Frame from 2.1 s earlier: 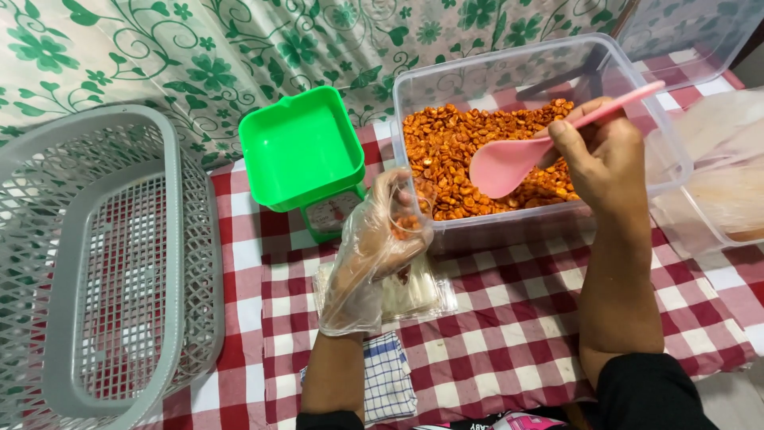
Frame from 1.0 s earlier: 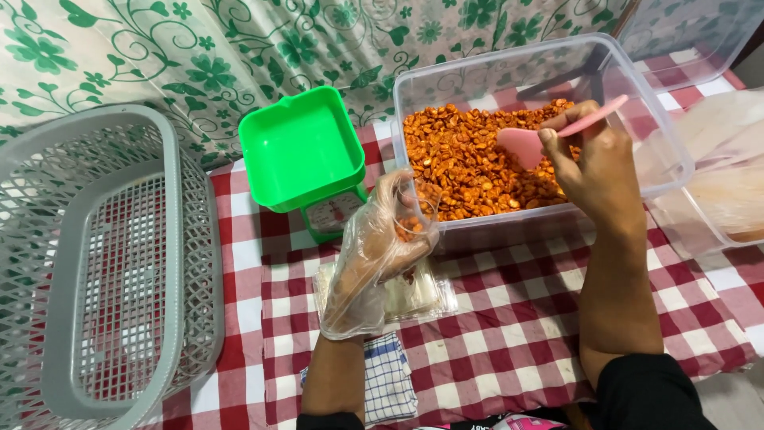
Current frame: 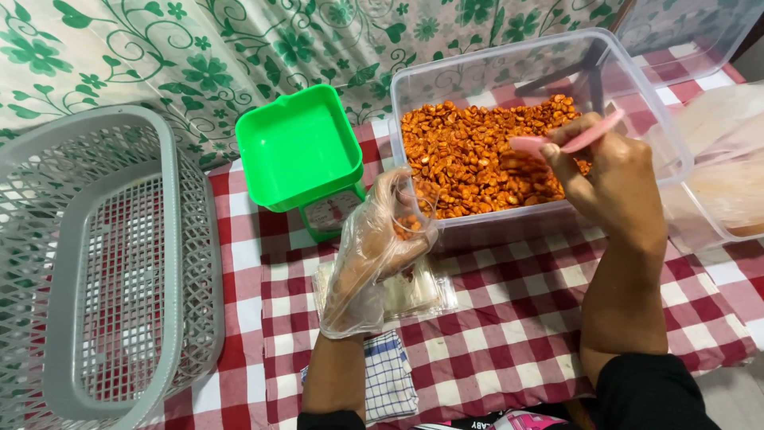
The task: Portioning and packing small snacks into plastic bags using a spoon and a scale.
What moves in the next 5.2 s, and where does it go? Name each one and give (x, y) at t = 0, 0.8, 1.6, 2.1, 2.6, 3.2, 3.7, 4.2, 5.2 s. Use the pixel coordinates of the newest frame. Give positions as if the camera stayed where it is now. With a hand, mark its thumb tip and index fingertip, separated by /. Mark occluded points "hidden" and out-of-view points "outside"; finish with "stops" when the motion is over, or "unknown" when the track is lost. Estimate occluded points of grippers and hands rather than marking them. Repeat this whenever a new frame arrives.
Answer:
pink plastic spoon: (561, 145) (585, 90) (576, 102) (560, 118) (518, 133) (546, 82) (583, 114) (589, 116) (511, 115)
right hand: (544, 149)/(555, 141) (574, 92)/(583, 90) (574, 117)/(584, 131) (543, 140)/(556, 143) (495, 155)/(513, 153) (524, 100)/(532, 102) (563, 143)/(580, 148) (568, 143)/(590, 148) (496, 110)/(511, 112)

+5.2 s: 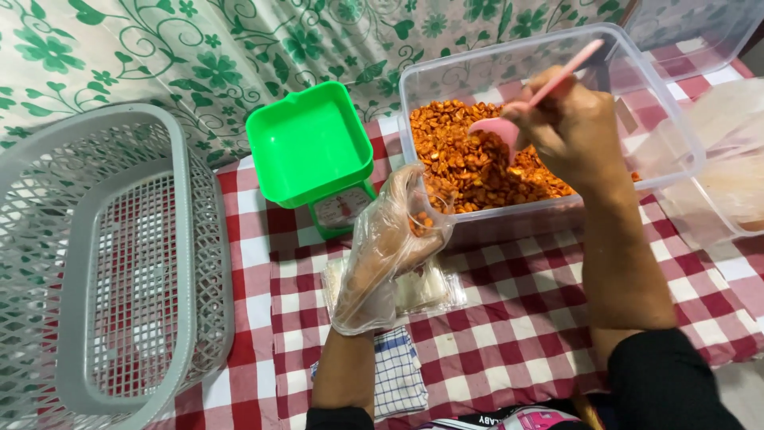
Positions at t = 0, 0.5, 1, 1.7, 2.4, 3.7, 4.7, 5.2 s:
pink plastic spoon: (525, 107) (561, 112) (571, 107) (525, 169) (585, 120) (545, 121) (557, 115) (511, 183)
left hand: (437, 215)/(421, 168) (436, 219)/(419, 168) (443, 222)/(416, 167) (453, 222)/(414, 161) (439, 217)/(406, 163) (449, 216)/(411, 161) stops
right hand: (511, 102)/(525, 104) (597, 76)/(586, 91) (635, 66)/(604, 87) (552, 182)/(544, 174) (622, 78)/(615, 95) (572, 90)/(583, 99) (623, 87)/(618, 94) (548, 198)/(544, 198)

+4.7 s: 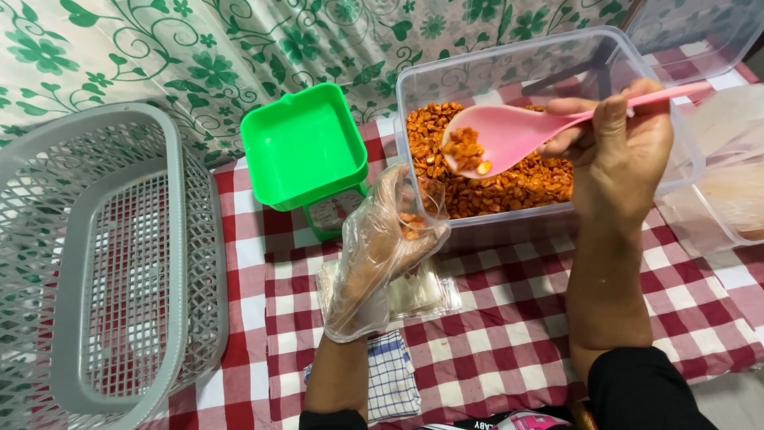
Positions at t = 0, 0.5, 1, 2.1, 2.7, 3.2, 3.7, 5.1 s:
pink plastic spoon: (552, 124) (498, 198) (537, 182) (500, 169) (487, 171) stops
clear zip bag of orange snacks: (417, 220) (415, 221) (389, 229) (385, 232) (394, 236) (419, 195) (437, 199) (443, 205)
left hand: (445, 225)/(407, 167) (444, 222)/(407, 166) (419, 236)/(391, 171) (408, 220)/(367, 164) (415, 228)/(362, 173) (408, 222)/(399, 172) (443, 260)/(412, 164) (429, 258)/(419, 190)
right hand: (620, 95)/(615, 102) (540, 209)/(536, 209) (533, 198)/(546, 179) (488, 222)/(486, 200) (405, 290)/(416, 203) (424, 246)/(413, 176) (445, 227)/(447, 155) (470, 211)/(490, 135)

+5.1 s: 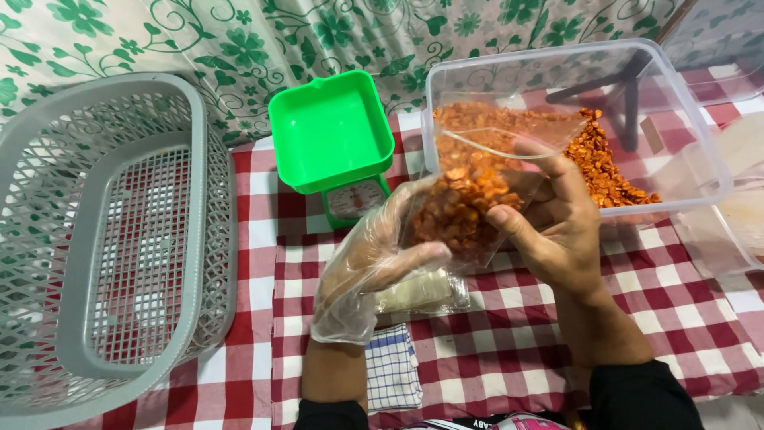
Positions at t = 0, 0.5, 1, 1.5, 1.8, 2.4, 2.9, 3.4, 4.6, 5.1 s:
pink plastic spoon: (538, 160) (538, 160) (538, 160) (538, 160) (544, 156) (633, 126) (601, 139) (596, 147) (556, 129) (555, 144)
clear zip bag of orange snacks: (474, 197) (470, 196) (446, 205) (436, 199) stops
left hand: (456, 248)/(451, 180) (431, 246)/(422, 168) (463, 232)/(402, 159) (452, 214)/(412, 140) (454, 216)/(420, 140) (444, 225)/(433, 152) (441, 224)/(426, 151) stops
right hand: (499, 205)/(527, 132) (478, 217)/(510, 161) (446, 238)/(469, 198) (538, 222)/(525, 181) (516, 222)/(507, 199) (737, 98)/(731, 108) (673, 118)/(671, 122) (635, 138)/(643, 132) (572, 150)/(572, 144) (578, 172)/(576, 161)

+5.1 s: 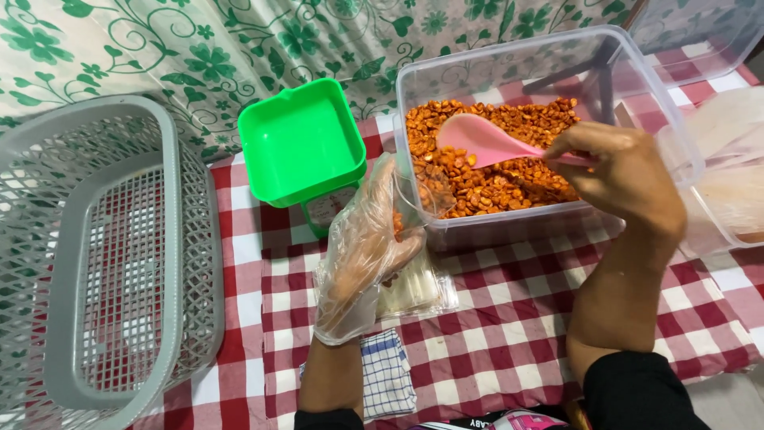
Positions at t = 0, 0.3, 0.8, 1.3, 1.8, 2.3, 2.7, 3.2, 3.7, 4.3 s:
pink plastic spoon: (516, 147) (525, 155) (513, 150) (529, 147) (516, 161) (498, 167) (548, 132) (521, 146) (525, 142) (494, 166)
right hand: (551, 167)/(548, 156) (559, 174)/(555, 160) (547, 167)/(541, 155) (568, 164)/(566, 147) (554, 184)/(556, 167) (536, 190)/(542, 203) (565, 143)/(573, 137) (549, 150)/(553, 145) (562, 141)/(562, 141) (526, 188)/(537, 184)

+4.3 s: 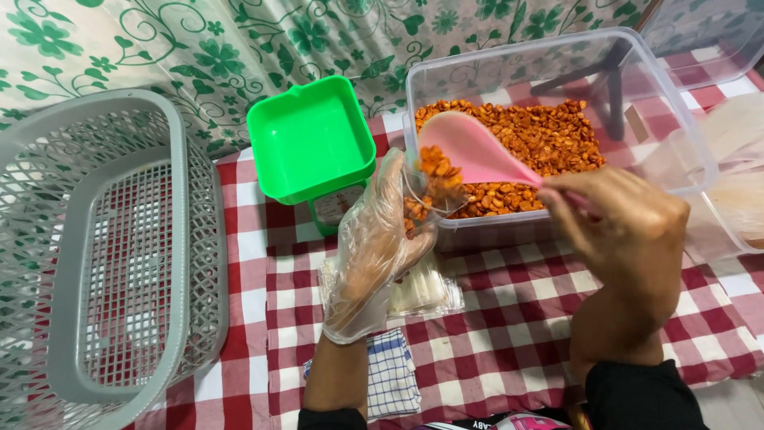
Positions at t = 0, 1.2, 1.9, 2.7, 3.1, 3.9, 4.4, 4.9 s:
pink plastic spoon: (507, 167) (495, 181) (485, 183) stops
clear zip bag of orange snacks: (421, 208) (402, 200) (441, 222) (449, 215) (453, 227) (449, 247) (391, 254) (292, 179)
left hand: (426, 228)/(397, 154) (421, 212)/(370, 144) (479, 220)/(436, 198) (469, 262)/(464, 208) (469, 268)/(461, 203) (419, 225)/(448, 215) (343, 251)/(341, 247) (252, 233)/(228, 200)
right hand: (538, 189)/(549, 186) (500, 246)/(505, 208) (460, 272)/(471, 224) (479, 233)/(515, 167) (492, 220)/(499, 199) (492, 218)/(491, 215) (440, 241)/(434, 244) (338, 169)/(333, 169)

